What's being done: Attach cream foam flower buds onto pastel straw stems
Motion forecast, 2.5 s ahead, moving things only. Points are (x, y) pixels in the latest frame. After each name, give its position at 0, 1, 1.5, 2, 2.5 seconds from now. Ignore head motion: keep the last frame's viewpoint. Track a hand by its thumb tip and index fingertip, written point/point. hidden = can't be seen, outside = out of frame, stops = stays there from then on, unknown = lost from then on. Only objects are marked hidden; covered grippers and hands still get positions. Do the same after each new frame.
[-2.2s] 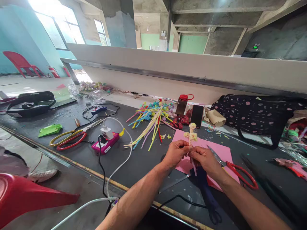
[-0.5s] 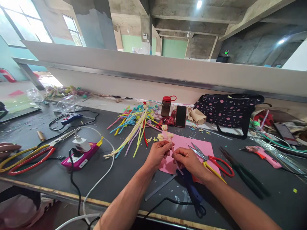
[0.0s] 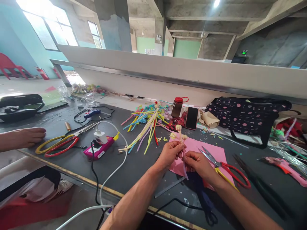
cream flower sprig with pink stem: (181, 146) (183, 152) (183, 153) stops
bunch of pastel pipe cleaners: (141, 135) (136, 138) (143, 136) (148, 136) (146, 135)
right hand: (183, 157)/(184, 164) (145, 133)/(145, 134) (146, 134)/(145, 136) (155, 133)/(152, 133) (153, 126)/(153, 126)

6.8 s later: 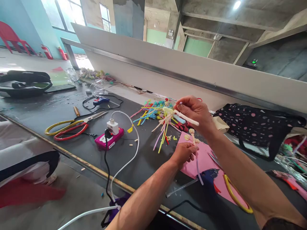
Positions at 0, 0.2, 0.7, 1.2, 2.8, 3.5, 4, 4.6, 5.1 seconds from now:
cream flower sprig with pink stem: (195, 147) (195, 146) (195, 149) (197, 153) (197, 156) (191, 145) (195, 145) (200, 150) (202, 143)
long lilac pipe cleaner: hidden hidden hidden hidden hidden (221, 163) (222, 187) (228, 206) (237, 205)
bunch of pastel pipe cleaners: (172, 114) (171, 111) (166, 119) (147, 147) stops
left hand: (198, 148)/(198, 152) (198, 148)/(199, 152) (198, 148)/(199, 151) (198, 149)/(199, 154) (196, 149)/(198, 154) (195, 142)/(195, 146) (200, 144)/(198, 143) (205, 152)/(202, 150) (208, 150)/(205, 147)
right hand: (179, 106)/(178, 105) (180, 104)/(180, 103) (167, 113)/(165, 112) (165, 127)/(162, 128) (160, 127)/(160, 129) (207, 143)/(205, 141) (210, 165)/(210, 172) (207, 171)/(205, 173) (216, 159)/(214, 162)

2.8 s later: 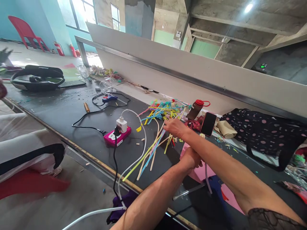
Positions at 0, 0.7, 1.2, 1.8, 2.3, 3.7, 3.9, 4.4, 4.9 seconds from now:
cream flower sprig with pink stem: (205, 160) (200, 148) (204, 148) (209, 153) (212, 147) (232, 152) (225, 152) (217, 147) (217, 148)
long lilac pipe cleaner: hidden (234, 169) (234, 195) (239, 215) (250, 215) (264, 220) (262, 221) (252, 218) (253, 219)
left hand: (205, 152)/(206, 157) (205, 145)/(204, 149) (210, 147)/(207, 146) (215, 156)/(211, 154) (218, 154)/(215, 151) (239, 161)/(233, 164) (235, 164)/(231, 164) (229, 155)/(224, 156) (230, 156)/(225, 156)
right hand: (168, 128)/(168, 129) (219, 147)/(216, 145) (220, 170)/(220, 177) (217, 176)/(214, 177) (227, 164)/(224, 168) (239, 166)/(234, 169) (236, 167)/(230, 168) (232, 162)/(224, 160) (229, 163)/(225, 164)

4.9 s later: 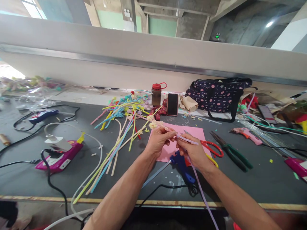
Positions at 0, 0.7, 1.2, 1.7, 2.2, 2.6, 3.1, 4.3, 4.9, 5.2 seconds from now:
cream flower sprig with pink stem: (167, 130) (157, 129) (167, 129) (168, 129) (169, 129) (167, 131) (171, 128) (173, 131) (176, 130) (181, 126)
long lilac pipe cleaner: (198, 179) (192, 175) (211, 180) (210, 176) (210, 176) (210, 176) (208, 175) (209, 178) (207, 178) (206, 177)
left hand: (177, 133)/(176, 134) (169, 130)/(168, 129) (177, 136)/(176, 136) (178, 137)/(179, 135) (179, 139)/(178, 137) (179, 139)/(179, 137) (178, 136)/(180, 137) (179, 137)/(176, 140) (181, 136)/(181, 140) (181, 138)/(182, 137)
right hand: (178, 140)/(177, 142) (173, 145)/(169, 146) (179, 143)/(175, 142) (182, 141)/(181, 144) (182, 142)/(180, 144) (182, 141)/(180, 144) (182, 142)/(181, 145) (180, 141)/(178, 143) (182, 140)/(182, 143) (184, 140)/(185, 142)

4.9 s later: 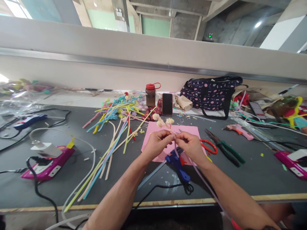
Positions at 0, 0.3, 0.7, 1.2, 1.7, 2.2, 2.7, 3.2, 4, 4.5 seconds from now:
cream flower sprig with pink stem: (170, 130) (174, 126) (174, 126) (173, 126) (173, 126) (178, 128) (180, 128) stops
left hand: (175, 136)/(175, 140) (174, 138)/(175, 137) (175, 138)/(175, 137) (175, 139)/(177, 135) (176, 139)/(179, 135) (177, 140)/(179, 133) (175, 138)/(176, 142) stops

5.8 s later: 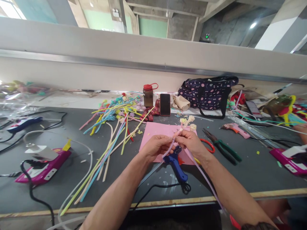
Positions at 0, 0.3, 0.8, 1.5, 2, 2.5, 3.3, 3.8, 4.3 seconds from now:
cream flower sprig with pink stem: (180, 131) (181, 131) (179, 130) (170, 133) (170, 133) stops
left hand: (174, 139)/(175, 143) (176, 143)/(173, 145) (170, 140)/(169, 144) (172, 139)/(174, 141) (173, 140)/(167, 142) (171, 136)/(165, 138) (171, 136)/(170, 143) (173, 139)/(168, 143) (172, 137)/(167, 140)
right hand: (176, 138)/(175, 139) (175, 140)/(175, 141) (173, 138)/(175, 143) (172, 148)/(174, 150) (170, 147)/(171, 149) (170, 143)/(170, 148) (171, 146)/(173, 149) (171, 144)/(171, 147) (171, 144)/(170, 146)

